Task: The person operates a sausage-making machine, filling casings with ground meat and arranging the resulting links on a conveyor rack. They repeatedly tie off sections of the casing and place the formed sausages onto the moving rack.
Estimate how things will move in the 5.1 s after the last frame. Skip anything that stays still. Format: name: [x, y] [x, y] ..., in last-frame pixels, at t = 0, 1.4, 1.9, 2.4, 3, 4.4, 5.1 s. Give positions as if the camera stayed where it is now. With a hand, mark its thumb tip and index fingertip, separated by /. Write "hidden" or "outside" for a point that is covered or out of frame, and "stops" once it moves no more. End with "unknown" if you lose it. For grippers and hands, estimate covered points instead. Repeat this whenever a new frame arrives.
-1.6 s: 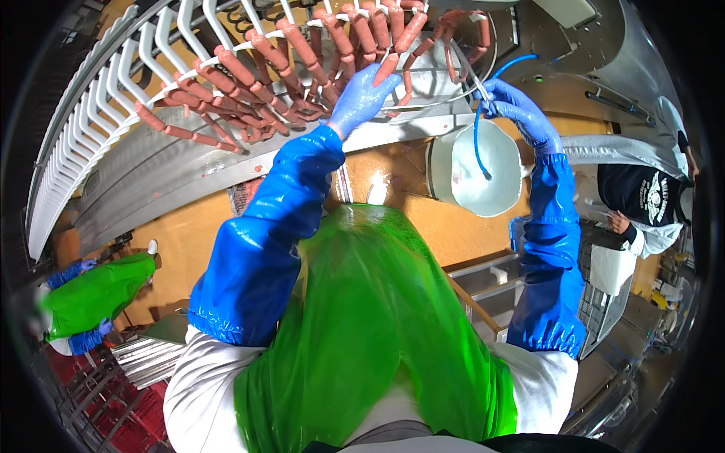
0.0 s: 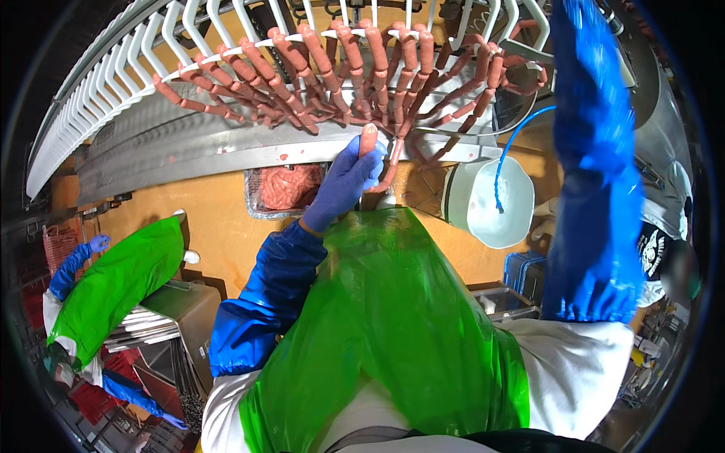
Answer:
long chain of linked sausages: [368, 85] [403, 93] [394, 109] [395, 109] [405, 111] [381, 85] [376, 100]
small knife: hidden [444, 196] [429, 185] [440, 194] hidden hidden hidden
left hand: [378, 154]/[381, 156] [404, 137]/[405, 141] [385, 174]/[382, 172] [404, 184]/[404, 178] [405, 195]/[408, 190] [358, 74]/[360, 78] [311, 193]/[308, 195]
right hand: outside [444, 182]/[435, 189] [424, 171]/[416, 177] [438, 178]/[430, 184] [452, 201]/[445, 192] [422, 239]/[416, 232] [411, 225]/[403, 228]

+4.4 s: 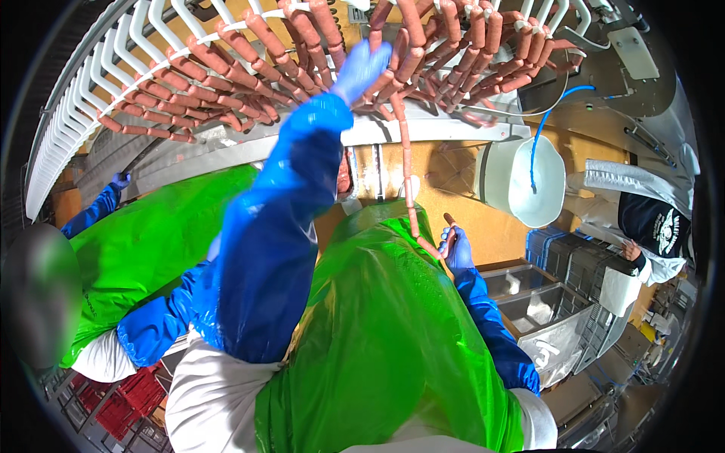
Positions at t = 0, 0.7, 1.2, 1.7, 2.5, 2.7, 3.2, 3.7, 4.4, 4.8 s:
long chain of linked sausages: [413, 62] [406, 78] [451, 66] [429, 61] [377, 55] [361, 63] [365, 73] [280, 81] [278, 69] [289, 69]
left hand: [389, 51]/[390, 55] [339, 187]/[335, 190] [410, 53]/[408, 55] [305, 142]/[304, 138] [261, 139]/[271, 142] [248, 139]/[265, 145] [232, 164]/[240, 189] [226, 176]/[232, 186] [209, 178]/[217, 182] [223, 158]/[233, 155]
right hand: [456, 227]/[448, 220] [445, 213]/[436, 217] [453, 151]/[444, 161] [319, 107]/[330, 107] [582, 123]/[578, 120] [586, 116]/[581, 116] [517, 122]/[504, 117] [200, 169]/[217, 164] [202, 167]/[213, 161] [233, 147]/[229, 162]

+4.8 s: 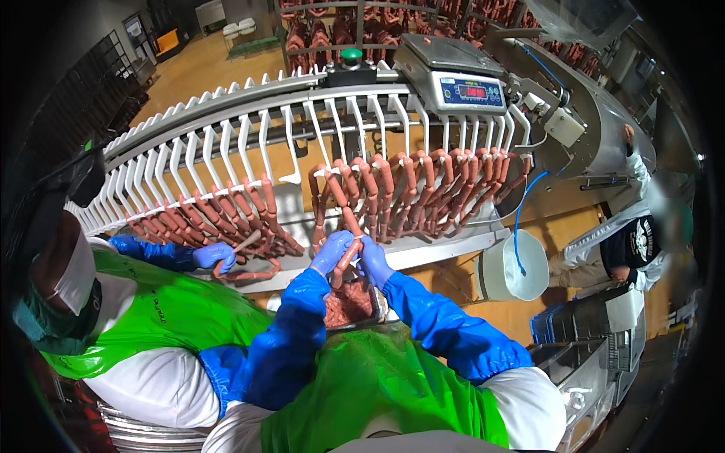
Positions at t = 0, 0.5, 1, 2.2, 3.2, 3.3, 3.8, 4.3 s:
long chain of linked sausages: [408, 193] [396, 193] [391, 192] [377, 205] [370, 196] [367, 197] [354, 189] [359, 206]
left hand: [355, 240]/[357, 242] [331, 239]/[325, 236] [334, 249]/[328, 255] [285, 241]/[291, 237] [262, 249]/[262, 249] [262, 251]/[262, 249] [267, 247]/[275, 248] [294, 258]/[305, 258]
right hand: [362, 235]/[353, 247] [344, 233]/[343, 230] [334, 245]/[333, 248] [288, 174]/[284, 172] [513, 58]/[508, 55] [512, 60]/[507, 57] [495, 64]/[491, 56] [304, 215]/[312, 211]

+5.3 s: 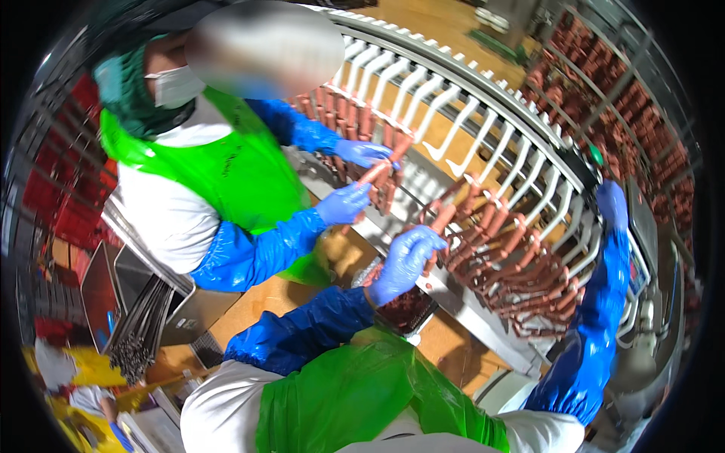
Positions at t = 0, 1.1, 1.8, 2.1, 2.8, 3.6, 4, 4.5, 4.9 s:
long chain of linked sausages: [498, 255] [496, 245] [513, 278] [498, 282] [504, 264] stops
short string of sausage links: hidden [470, 338] [482, 297] [491, 267] [545, 351] [616, 263] [641, 213] hidden hidden
small knife: hidden hidden hidden hidden hidden hidden hidden [458, 375] [499, 361]
left hand: [430, 242]/[441, 250] [471, 310]/[466, 301] [470, 297]/[476, 299] [470, 280]/[472, 271] [465, 325]/[460, 324] [478, 301]/[481, 293] [448, 316]/[450, 304] [425, 335]/[419, 327] [466, 339]/[459, 332]
right hand: [595, 190]/[602, 189] [478, 312]/[479, 317] [508, 295]/[508, 300] [507, 286]/[510, 270] [601, 322]/[598, 319] unknown

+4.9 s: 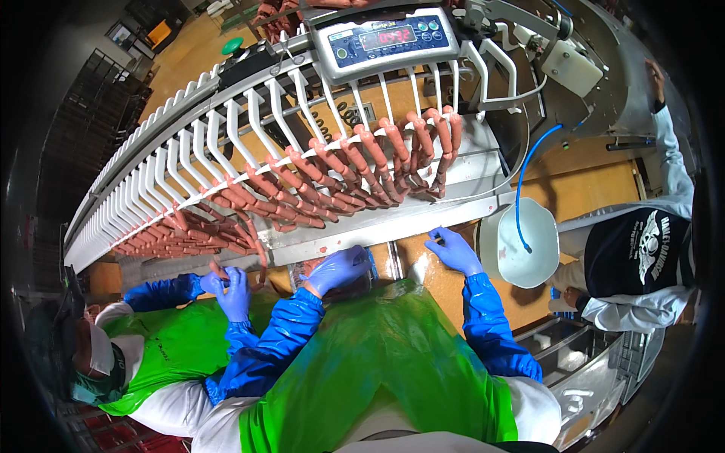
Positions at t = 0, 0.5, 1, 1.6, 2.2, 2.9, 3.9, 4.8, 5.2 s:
long chain of linked sausages: [340, 176] [359, 172] [372, 177] [359, 172] [373, 173] [366, 175] [329, 181] [374, 170] [364, 172]
untwisted sausage end piece: hidden hidden [467, 260] [475, 229] [486, 206] [484, 206] [483, 214] hidden hidden
small knife: [437, 240] hidden hidden hidden hidden hidden [462, 209] hidden hidden
left hand: [367, 265]/[361, 263] [393, 274]/[395, 265] [474, 170]/[480, 174] [450, 157]/[457, 163] [479, 149]/[487, 147] [473, 152]/[479, 153] [423, 179]/[419, 186] [464, 206]/[461, 200] [457, 200]/[444, 195]
right hand: [428, 245]/[433, 238] [451, 156]/[453, 143] [458, 242]/[457, 243] [487, 231]/[470, 241] [485, 234]/[485, 231] [494, 230]/[494, 229] [485, 221]/[472, 210] [465, 203]/[455, 196] [459, 201]/[449, 195]

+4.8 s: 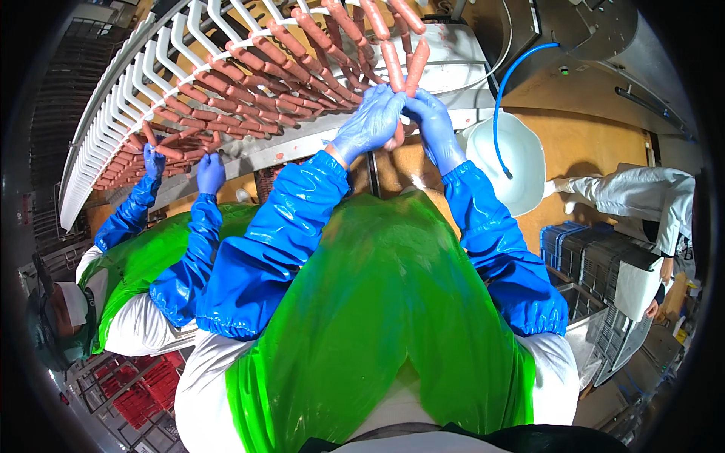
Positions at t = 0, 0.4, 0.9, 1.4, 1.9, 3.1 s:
long chain of linked sausages: [312, 68] [300, 70] [305, 65] [287, 72] [272, 77] [290, 70]
left hand: [401, 97]/[405, 93] [391, 89]/[384, 88] [410, 88]/[415, 106] [353, 61]/[360, 56] [331, 89]/[338, 85] [398, 136]/[407, 131]
right hand: [408, 96]/[398, 89] [395, 91]/[386, 86] [414, 80]/[410, 64] [383, 64]/[375, 66] [311, 83]/[333, 69] [416, 102]/[407, 100]

